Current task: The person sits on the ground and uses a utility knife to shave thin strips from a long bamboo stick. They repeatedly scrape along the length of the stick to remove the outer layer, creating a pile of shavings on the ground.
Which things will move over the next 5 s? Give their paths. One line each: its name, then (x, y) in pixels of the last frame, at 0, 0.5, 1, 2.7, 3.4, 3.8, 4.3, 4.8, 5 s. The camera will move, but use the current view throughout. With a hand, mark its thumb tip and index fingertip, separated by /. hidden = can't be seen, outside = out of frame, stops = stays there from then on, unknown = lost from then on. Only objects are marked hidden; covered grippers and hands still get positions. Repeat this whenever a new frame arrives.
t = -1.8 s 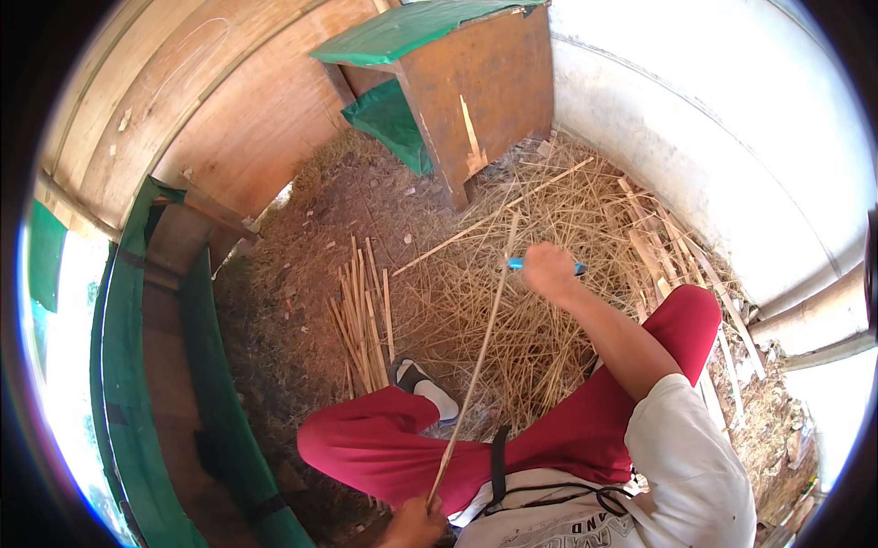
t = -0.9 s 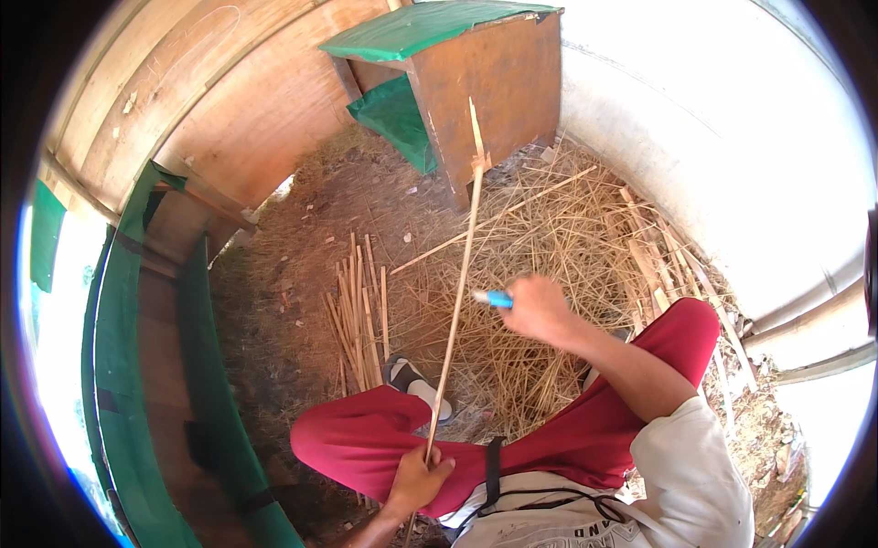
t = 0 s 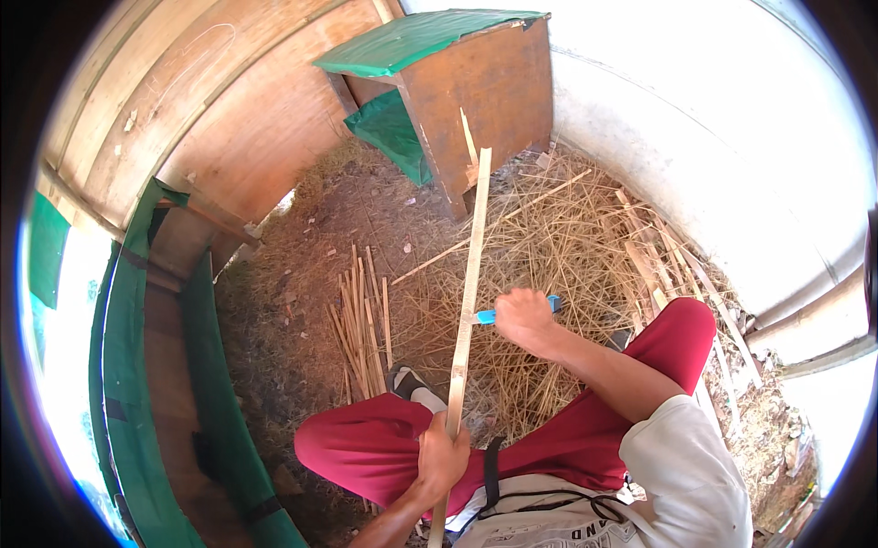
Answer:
long bamboo strip: (462, 349) (470, 358) (473, 380) (471, 350) (489, 366) (484, 401) (447, 361) (472, 357) (474, 367)
blue utility knife: (513, 311) (522, 293) (541, 275) (512, 333) (542, 284) (564, 269) (496, 323) (512, 330) (518, 312)
left hand: (464, 427)/(455, 418) (461, 456)/(453, 448) (435, 501)/(430, 498) (490, 401)/(480, 399) (481, 441)/(473, 438) (433, 518)/(425, 518) (442, 466)/(428, 471) (469, 442)/(459, 443) (463, 464)/(454, 463)
right hand: (508, 311)/(512, 316) (515, 294)/(517, 296) (535, 274)/(538, 276) (507, 343)/(511, 339) (534, 289)/(538, 288) (555, 269)/(559, 268) (491, 334)/(495, 332) (508, 334)/(515, 332) (511, 315)/(517, 315)

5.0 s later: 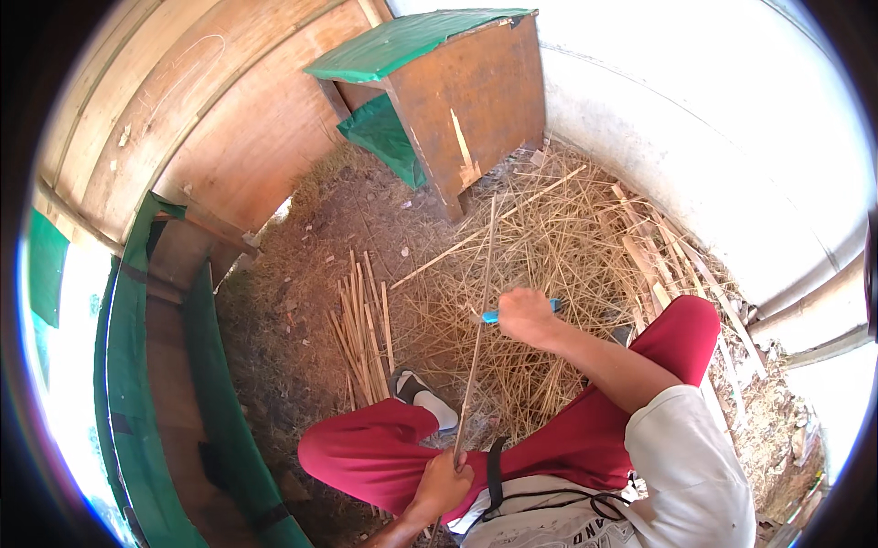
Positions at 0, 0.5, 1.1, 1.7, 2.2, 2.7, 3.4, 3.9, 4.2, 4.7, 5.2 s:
long bamboo strip: (473, 370) (486, 391) (436, 379) (478, 349) (493, 398) (442, 367) (470, 367) (473, 376) (487, 399) (434, 408) (475, 373)
blue utility knife: (516, 312) (547, 280) (528, 280) (520, 324) (552, 276) (495, 329) (513, 314) (522, 299) (551, 282) (568, 277) (537, 279)
left hand: (466, 467)/(457, 466) (444, 527)/(433, 528) (435, 523)/(415, 520) (480, 413)/(471, 417) (459, 516)/(450, 518) (445, 478)/(434, 481) (474, 449)/(467, 446) (464, 484)/(457, 485) (450, 527)/(440, 527) (415, 541)/(405, 544) (435, 501)/(424, 504)
right hand: (510, 316)/(515, 316) (541, 284)/(544, 279) (522, 288)/(529, 288) (514, 332)/(521, 329) (545, 282)/(550, 278) (490, 333)/(497, 335) (511, 324)/(514, 321) (516, 298)/(523, 299) (545, 281)/(548, 280) (561, 280)/(563, 279) (529, 284)/(528, 281)

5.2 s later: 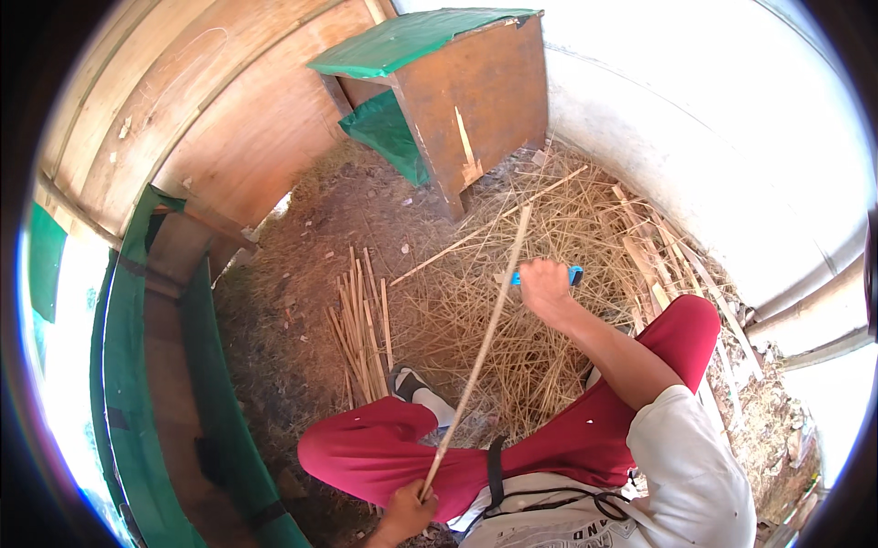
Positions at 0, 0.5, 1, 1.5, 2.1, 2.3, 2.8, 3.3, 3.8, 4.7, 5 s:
long bamboo strip: (476, 370) (454, 356) (490, 330) (468, 333) (468, 344) (469, 349) (485, 362) hidden hidden hidden hidden
blue utility knife: (539, 277) (520, 287) (535, 256) (517, 317) (509, 313) (511, 305) (532, 282) (556, 280) (562, 287) (580, 281) (557, 250)
left hand: (435, 498)/(424, 501) (460, 483)/(438, 481) (490, 432)/(473, 439) (490, 424)/(461, 427) (487, 442)/(461, 429) (484, 450)/(459, 439) (480, 482)/(458, 473) unknown
right hand: (532, 282)/(530, 279) (488, 284)/(501, 301) (498, 255)/(502, 262) (498, 325)/(514, 324) (504, 321)/(510, 321) (504, 314)/(509, 315) (524, 285)/(528, 286) (547, 280)/(550, 281) (554, 287)/(557, 287) (570, 281)/(574, 281) (544, 258)/(551, 258)

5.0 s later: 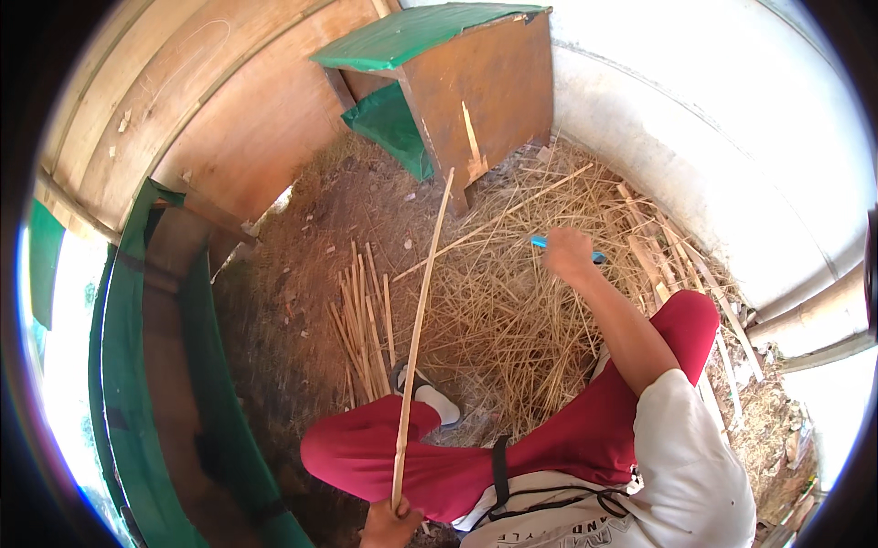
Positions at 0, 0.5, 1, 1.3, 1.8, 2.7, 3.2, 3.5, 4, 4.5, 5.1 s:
long bamboo strip: hidden (472, 348) (489, 334) (494, 349) (494, 370) (441, 414) (455, 353) (483, 335) (484, 322) (470, 329) (475, 356)
blue utility knife: (562, 248) (545, 284) (532, 306) (539, 298) (549, 281) (600, 277) (529, 278) (525, 272) (532, 258) (521, 308) (524, 299)
right hand: (549, 255)/(556, 255) (529, 287)/(538, 291) (527, 311)/(535, 310) (528, 306)/(533, 305) (546, 282)/(550, 282) (592, 276)/(595, 273) (497, 274)/(511, 295) (491, 272)/(501, 285) (498, 263)/(501, 269) (513, 316)/(523, 317) (519, 303)/(524, 305)

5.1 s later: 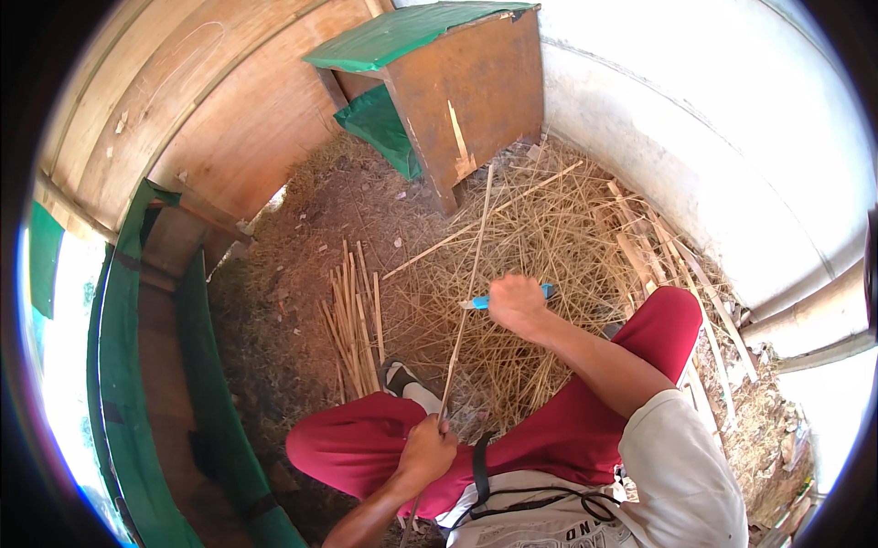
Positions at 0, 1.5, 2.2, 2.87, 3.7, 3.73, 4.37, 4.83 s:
long bamboo strip: (456, 353) (435, 352) (475, 332) (455, 319) (456, 344) (454, 347) (461, 367) (475, 387)
blue utility knife: (506, 297) (535, 253) (530, 244) (514, 256) (497, 317) (497, 317) (514, 288) (545, 275)
left hand: (450, 433)/(442, 433) (434, 484)/(433, 481) (461, 449)/(448, 445) (447, 441)/(441, 457) (466, 437)/(451, 442) (465, 440)/(451, 444) (452, 485)/(434, 486) (434, 526)/(418, 527)
right hand: (502, 302)/(506, 303) (505, 241)/(512, 262) (496, 228)/(501, 244) (477, 253)/(479, 257) (493, 321)/(499, 322) (493, 321)/(499, 323) (508, 292)/(513, 293) (534, 275)/(537, 276)

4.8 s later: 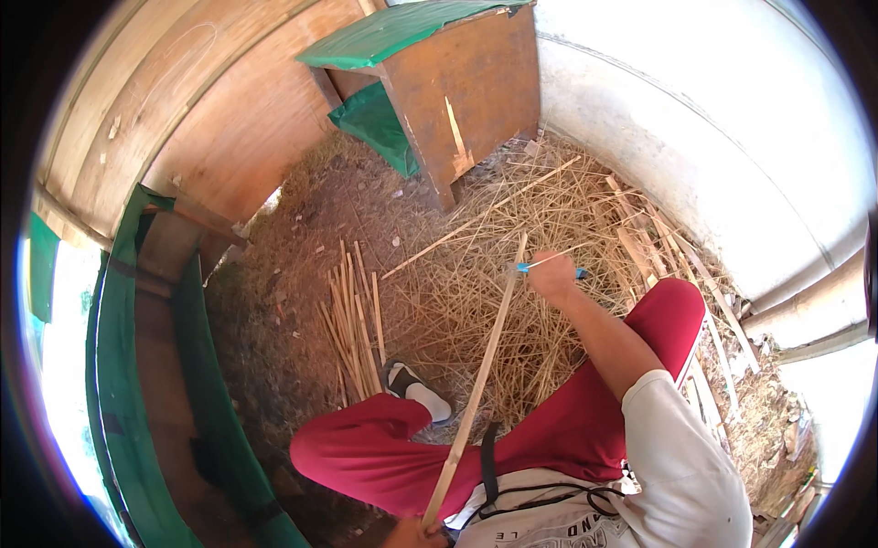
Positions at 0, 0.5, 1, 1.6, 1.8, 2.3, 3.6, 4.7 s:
long bamboo strip: (480, 385) (480, 410) (444, 363) (467, 340) (470, 342) (469, 359) (442, 385) (478, 391)
blue utility knife: (547, 270) (568, 273) (546, 250) (507, 314) (510, 312) (511, 295) (524, 272) (541, 279)
left hand: (445, 528)/(428, 529) outside (439, 526)/(419, 524) (485, 428)/(461, 425) (482, 426)/(462, 428) (469, 450)/(453, 449) (427, 535)/(410, 538) (449, 532)/(434, 534)
right hand: (536, 271)/(539, 271) (565, 271)/(568, 271) (536, 256)/(541, 254) (501, 325)/(508, 322) (504, 321)/(511, 320) (502, 301)/(506, 301) (520, 281)/(523, 282) (534, 282)/(538, 282)

